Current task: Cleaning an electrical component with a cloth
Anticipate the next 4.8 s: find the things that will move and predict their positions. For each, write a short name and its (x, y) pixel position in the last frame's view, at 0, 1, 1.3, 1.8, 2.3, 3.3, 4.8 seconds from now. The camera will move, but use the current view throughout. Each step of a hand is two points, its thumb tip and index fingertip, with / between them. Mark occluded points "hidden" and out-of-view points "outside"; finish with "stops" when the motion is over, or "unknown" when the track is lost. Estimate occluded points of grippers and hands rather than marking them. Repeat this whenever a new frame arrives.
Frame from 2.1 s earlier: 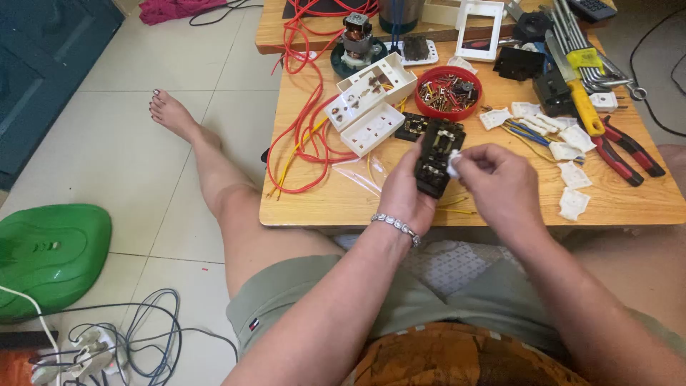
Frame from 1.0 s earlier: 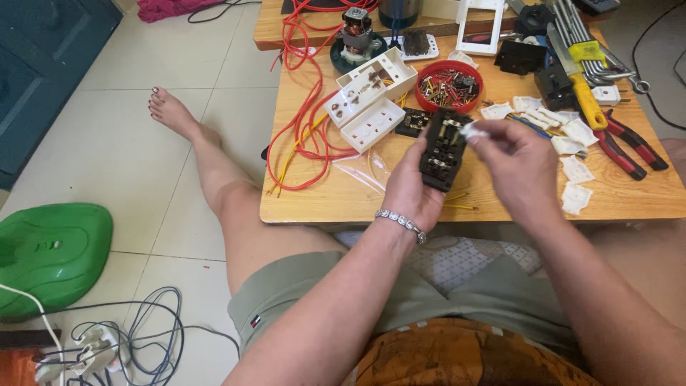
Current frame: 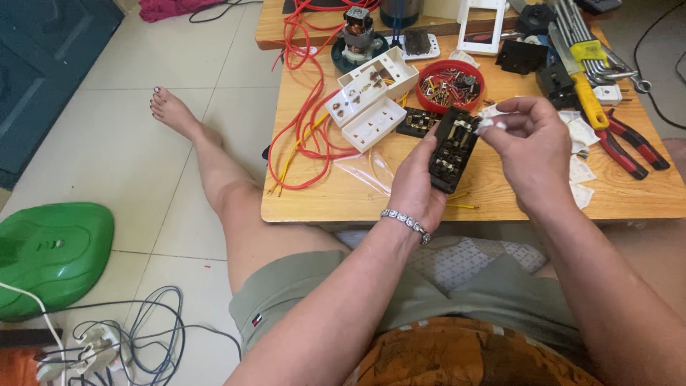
black electrical socket block with brass contacts: (454, 150) (433, 145) (437, 144) (426, 135) (423, 129) (418, 123) (438, 131)
small white cleaning cloth: (486, 125) (446, 162) (453, 147) (443, 166) (425, 162) (432, 158) (455, 142)
left hand: (430, 141)/(442, 122) (408, 132)/(415, 118) (412, 130)/(419, 116) (405, 123)/(406, 106) (402, 116)/(442, 130) (387, 123)/(436, 115) (401, 120)/(437, 125)
right hand: (488, 132)/(501, 110) (443, 171)/(457, 149) (452, 158)/(466, 134) (444, 175)/(456, 151) (423, 172)/(432, 153) (433, 168)/(437, 158) (461, 147)/(463, 135)

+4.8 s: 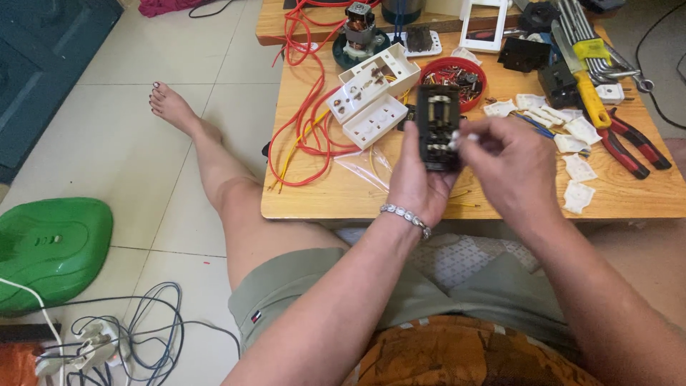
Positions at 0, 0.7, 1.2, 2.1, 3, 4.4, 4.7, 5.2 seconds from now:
black electrical socket block with brass contacts: (439, 129) (445, 131) (443, 131) (438, 136) (435, 136) (439, 138) (435, 140) (454, 146)
small white cleaning cloth: (458, 139) (506, 105) (484, 144) (462, 147) (467, 138) (464, 148) (451, 147) (463, 125)
left hand: (403, 117)/(439, 123) (413, 124)/(449, 119) (453, 153)/(432, 118) (448, 166)/(431, 115) (452, 167)/(428, 116) (452, 169)/(434, 116) (455, 171)/(429, 117) (456, 181)/(451, 119)
right hand: (463, 145)/(465, 133) (509, 108)/(517, 104) (489, 147)/(496, 146) (466, 150)/(470, 149) (469, 142)/(475, 138) (468, 152)/(481, 138) (452, 157)/(461, 141) (472, 127)/(488, 109)

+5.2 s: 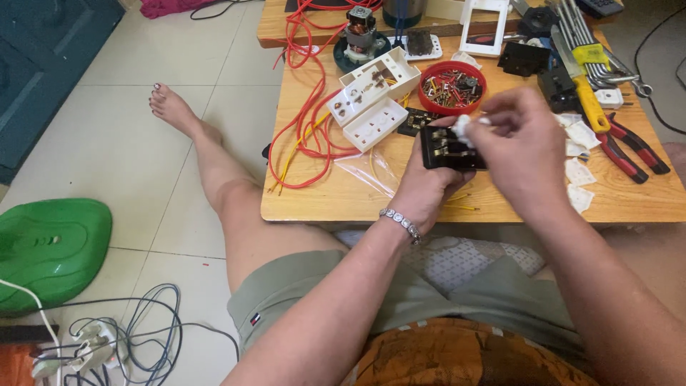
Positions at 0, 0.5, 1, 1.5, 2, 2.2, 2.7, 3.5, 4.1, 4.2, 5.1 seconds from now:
black electrical socket block with brass contacts: (454, 148) (446, 144) (446, 141) (444, 141) (444, 144) (447, 146) (444, 148) (468, 178) (468, 177) (467, 178) (461, 175)
small white cleaning cloth: (463, 127) (487, 130) (472, 134) (484, 133) (509, 128) (496, 141) (488, 141) (482, 173) (485, 169) (484, 164) (476, 167)
left hand: (456, 182)/(452, 121) (447, 177)/(438, 119) (448, 177)/(436, 115) (447, 177)/(438, 116) (443, 174)/(430, 119) (440, 149)/(450, 147) (435, 149)/(441, 148) (477, 155)/(457, 139) (498, 208)/(460, 144) (480, 210)/(456, 147) (463, 199)/(447, 160)
right hand: (473, 128)/(489, 110) (497, 126)/(512, 107) (480, 139)/(491, 116) (490, 135)/(498, 122) (520, 128)/(522, 117) (507, 142)/(505, 132) (495, 144)/(496, 143) (484, 176)/(486, 169) (492, 173)/(496, 163) (488, 170)/(495, 157) (483, 167)/(483, 163)

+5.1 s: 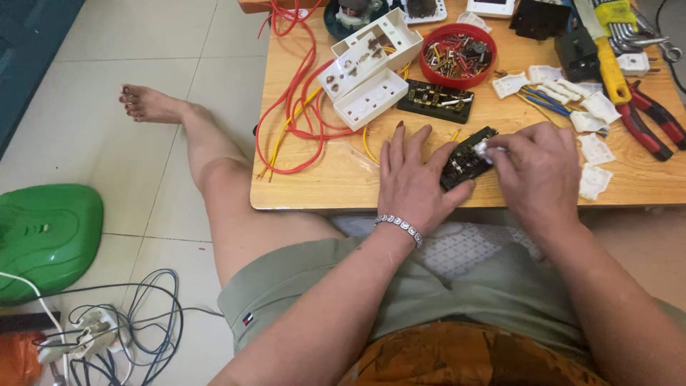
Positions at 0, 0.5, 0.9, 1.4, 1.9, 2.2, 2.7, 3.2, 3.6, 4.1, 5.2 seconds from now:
small white cleaning cloth: (485, 150) (472, 141) (475, 142) (474, 132) (466, 140) (461, 137) (465, 140) (467, 142) (462, 141) (502, 123) (494, 137)
left hand: (469, 186)/(452, 143) (471, 185)/(453, 142) (471, 183)/(453, 142) (470, 184)/(450, 143) (470, 184)/(452, 142) (470, 184)/(450, 141) (470, 184)/(441, 145) (472, 184)/(441, 144) (471, 184)/(433, 148) (471, 184)/(434, 151) (469, 181)/(448, 141)
right hand: (492, 150)/(493, 146) (483, 141)/(483, 139) (489, 142)/(477, 132) (475, 124)/(488, 125) (467, 134)/(479, 133) (464, 133)/(473, 134) (469, 134)/(476, 131) (473, 136)/(474, 134) (467, 138)/(469, 136) (502, 112)/(510, 113) (495, 127)/(495, 129)

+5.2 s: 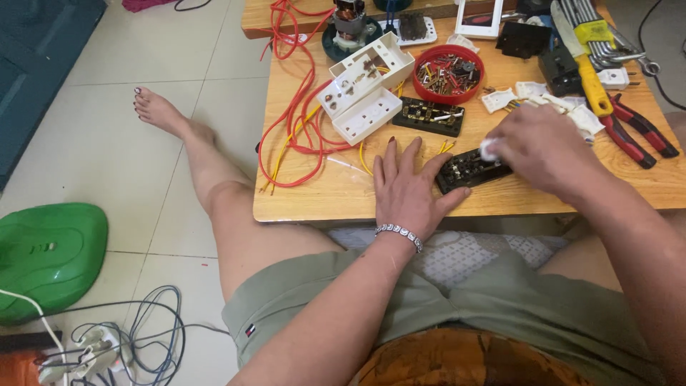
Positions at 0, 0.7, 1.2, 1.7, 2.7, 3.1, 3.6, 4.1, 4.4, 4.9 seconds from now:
black electrical socket block with brass contacts: (475, 169) (475, 168) (473, 168) (472, 168) (480, 160) (481, 160) (481, 161) (482, 160) (482, 151) (483, 149)
small white cleaning cloth: (490, 150) (543, 122) (508, 174) (482, 181) (487, 178) (485, 183) (487, 183) (472, 189) (501, 178) (497, 178)
left hand: (467, 193)/(445, 155) (467, 194)/(445, 155) (469, 193)/(443, 156) (469, 194)/(443, 158) (469, 198)/(450, 158) (471, 198)/(452, 160) (473, 198)/(456, 156) (471, 198)/(456, 157) (468, 202)/(464, 172) (464, 197)/(468, 153)
right hand: (490, 141)/(490, 142) (546, 123)/(543, 122) (513, 173)/(522, 170) (489, 183)/(490, 172) (492, 183)/(500, 181) (492, 188)/(496, 180) (494, 189)/(499, 181) (479, 197)/(482, 188) (504, 184)/(514, 174) (500, 187)/(510, 181)

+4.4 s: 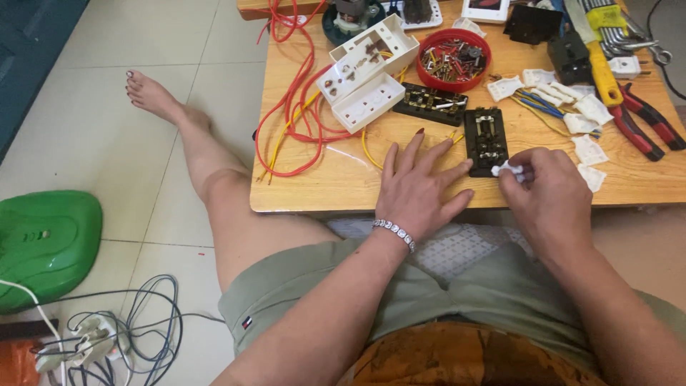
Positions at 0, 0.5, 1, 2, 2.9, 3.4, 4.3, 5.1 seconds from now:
black electrical socket block with brass contacts: (486, 142) (486, 140) (489, 135) (488, 142) (487, 151) (490, 154) (483, 169) (480, 171)
small white cleaning cloth: (504, 169) (499, 169) (487, 172) (513, 165) (486, 171) (498, 160) (525, 152) (502, 151)
left hand: (470, 194)/(466, 163) (465, 189)/(471, 144) (471, 194)/(479, 156) (468, 193)/(472, 161) (472, 189)/(464, 142) (472, 191)/(468, 144) (472, 191)/(471, 150) (476, 190)/(468, 152)
right hand: (507, 176)/(517, 166) (503, 179)/(512, 172) (495, 177)/(503, 169) (524, 169)/(532, 167) (490, 183)/(490, 160) (500, 173)/(503, 162) (530, 155)/(536, 150) (512, 152)/(508, 151)

